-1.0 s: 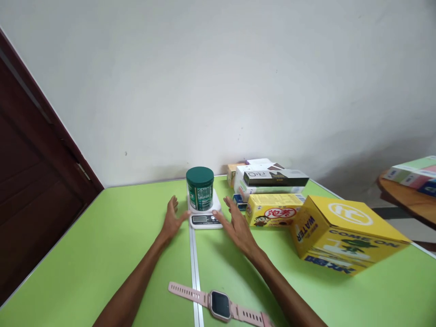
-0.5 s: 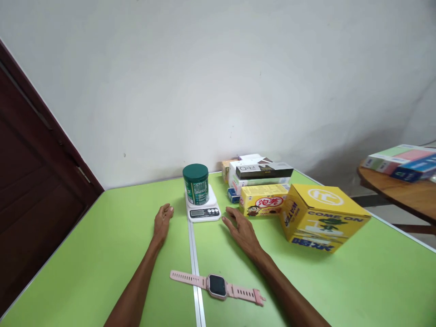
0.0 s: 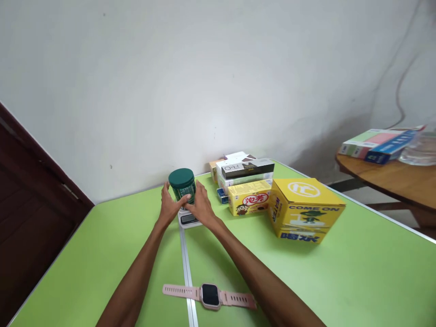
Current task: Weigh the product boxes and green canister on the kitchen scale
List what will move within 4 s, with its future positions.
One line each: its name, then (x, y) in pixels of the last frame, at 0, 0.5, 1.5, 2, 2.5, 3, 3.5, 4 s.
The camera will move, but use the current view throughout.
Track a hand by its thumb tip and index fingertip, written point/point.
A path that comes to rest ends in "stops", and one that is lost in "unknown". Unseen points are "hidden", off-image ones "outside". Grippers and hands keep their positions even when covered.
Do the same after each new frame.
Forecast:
green canister: (183, 186) (199, 192) (255, 209) stops
yellow WATER box: (303, 211) (303, 211) (303, 211) (303, 213) (338, 245) (234, 211) (184, 190) (186, 191)
left hand: (188, 195)/(170, 182) (212, 204)/(192, 186) (279, 245)/(245, 207) (323, 263)/(276, 214) (359, 305)/(293, 226) (236, 250)/(209, 204) (186, 206)/(176, 188) (179, 207)/(168, 192)
right hand: (183, 202)/(193, 180) (203, 209)/(213, 185) (356, 225)/(353, 213) (360, 203)/(308, 199) (365, 287)/(355, 272) (239, 242)/(244, 233) (189, 200)/(191, 194) (197, 205)/(203, 194)

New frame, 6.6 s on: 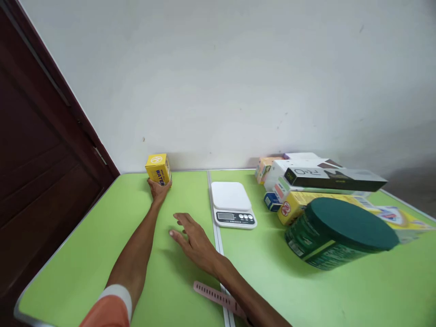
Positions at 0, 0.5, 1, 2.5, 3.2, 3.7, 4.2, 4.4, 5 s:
green canister: (334, 233) (334, 233) (347, 239) (231, 183) (231, 185) (231, 185) (231, 185) (231, 185) (233, 181)
left hand: (170, 181)/(155, 178) (168, 186)/(151, 184) (329, 262)/(285, 211) (235, 203)/(209, 179) (204, 207)/(199, 203) (208, 215)/(204, 207) (208, 215)/(205, 209) (211, 216)/(205, 207) (244, 201)/(211, 175)
right hand: (172, 230)/(170, 216) (292, 286)/(282, 264) unknown

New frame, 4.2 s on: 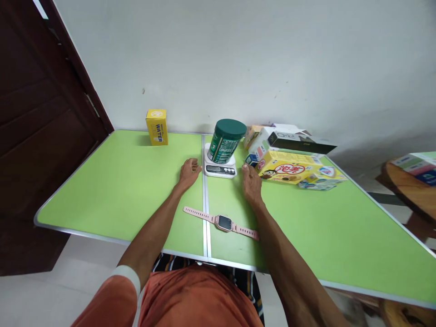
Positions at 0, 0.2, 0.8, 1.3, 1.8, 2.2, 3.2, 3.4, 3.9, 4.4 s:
green canister: (226, 141) (226, 141) (228, 137) (218, 128) (182, 131) (182, 125) stops
yellow puff snack box: (287, 167) (287, 167) (287, 167) (287, 167) (287, 167) (287, 167) (294, 162) (291, 162) (292, 165) (238, 140)
left hand: (201, 167)/(199, 162) (204, 167)/(199, 161) (234, 153)/(210, 132) (221, 145)/(205, 130) (189, 137)/(175, 129) (189, 132)/(174, 124) (279, 168)/(270, 147) (278, 166)/(270, 149) (271, 165)/(271, 153) (223, 142)/(221, 129)
right hand: (245, 165)/(238, 166) (244, 165)/(239, 165) (243, 166)/(246, 156) (225, 145)/(232, 130) (198, 156)/(198, 144) (212, 169)/(211, 155) (311, 174)/(314, 168) (310, 172)/(314, 166) (323, 169)/(309, 168) (261, 148)/(254, 147)

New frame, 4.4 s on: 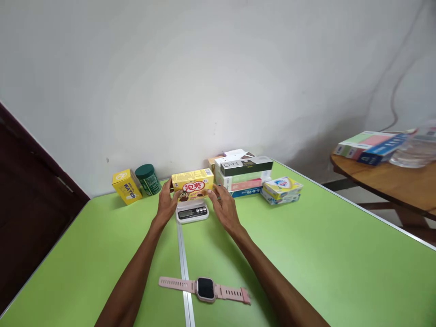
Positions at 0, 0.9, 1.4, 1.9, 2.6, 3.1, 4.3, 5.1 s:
yellow puff snack box: (193, 184) (188, 189) (179, 188) (132, 206) (123, 199) stops
yellow and white soap box pack: (282, 190) (282, 190) (282, 190) (282, 190) (282, 190) (282, 190) (263, 207) (250, 219)
left hand: (181, 190)/(177, 178) (159, 206)/(157, 201) (172, 201)/(161, 191) (132, 215)/(120, 212) (125, 209)/(113, 209) (119, 217)/(103, 218) (262, 222)/(252, 204) (245, 235)/(236, 217)
right hand: (210, 189)/(209, 186) (214, 201)/(213, 197) (190, 199)/(195, 188) (138, 218)/(145, 204) (128, 218)/(137, 201) (189, 214)/(187, 205) (274, 198)/(264, 199) (254, 229)/(252, 205)

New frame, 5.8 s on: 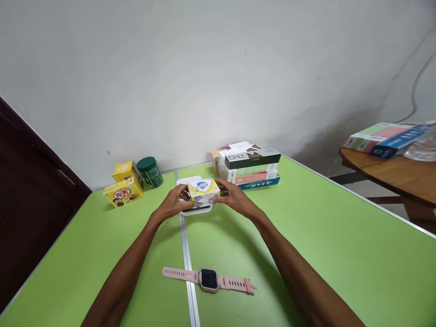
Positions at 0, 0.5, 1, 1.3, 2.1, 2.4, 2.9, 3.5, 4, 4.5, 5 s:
yellow and white soap box pack: (204, 192) (190, 187) (190, 187) (190, 187) (178, 188) (155, 190) (153, 196) (153, 188) stops
left hand: (197, 204)/(195, 192) (185, 197)/(182, 184) (168, 202)/(164, 199) (173, 197)/(169, 190) (175, 194)/(168, 184) (154, 194)/(147, 187) (153, 203)/(147, 198) (151, 195)/(148, 192) (147, 200)/(139, 193) (223, 176)/(205, 162) unknown
right hand: (208, 200)/(207, 182) (193, 190)/(194, 177) (216, 192)/(216, 191) (212, 189)/(210, 185) (176, 185)/(182, 179) (155, 192)/(162, 182) (155, 203)/(164, 192) (154, 196)/(160, 186) (202, 195)/(204, 181) (284, 158)/(284, 154) (277, 152)/(271, 144)

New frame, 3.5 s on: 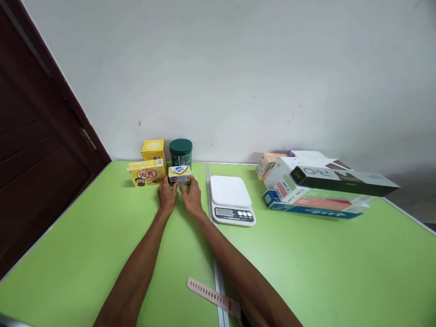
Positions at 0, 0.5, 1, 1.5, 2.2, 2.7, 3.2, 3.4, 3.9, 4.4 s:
long black and white R&O box: (342, 180) (342, 180) (345, 174) (351, 171) (233, 195) (233, 195) (223, 195) (173, 196) (152, 191) (151, 191)
left hand: (175, 183)/(171, 178) (173, 188)/(164, 178) (301, 193)/(269, 165) unknown
right hand: (180, 185)/(187, 175) (260, 210)/(264, 192) (416, 195)/(394, 183) outside/(401, 168) (269, 205)/(257, 194) (280, 210)/(262, 200) (251, 211)/(248, 193) (195, 208)/(194, 192) (159, 197)/(166, 187) (262, 225)/(260, 203)

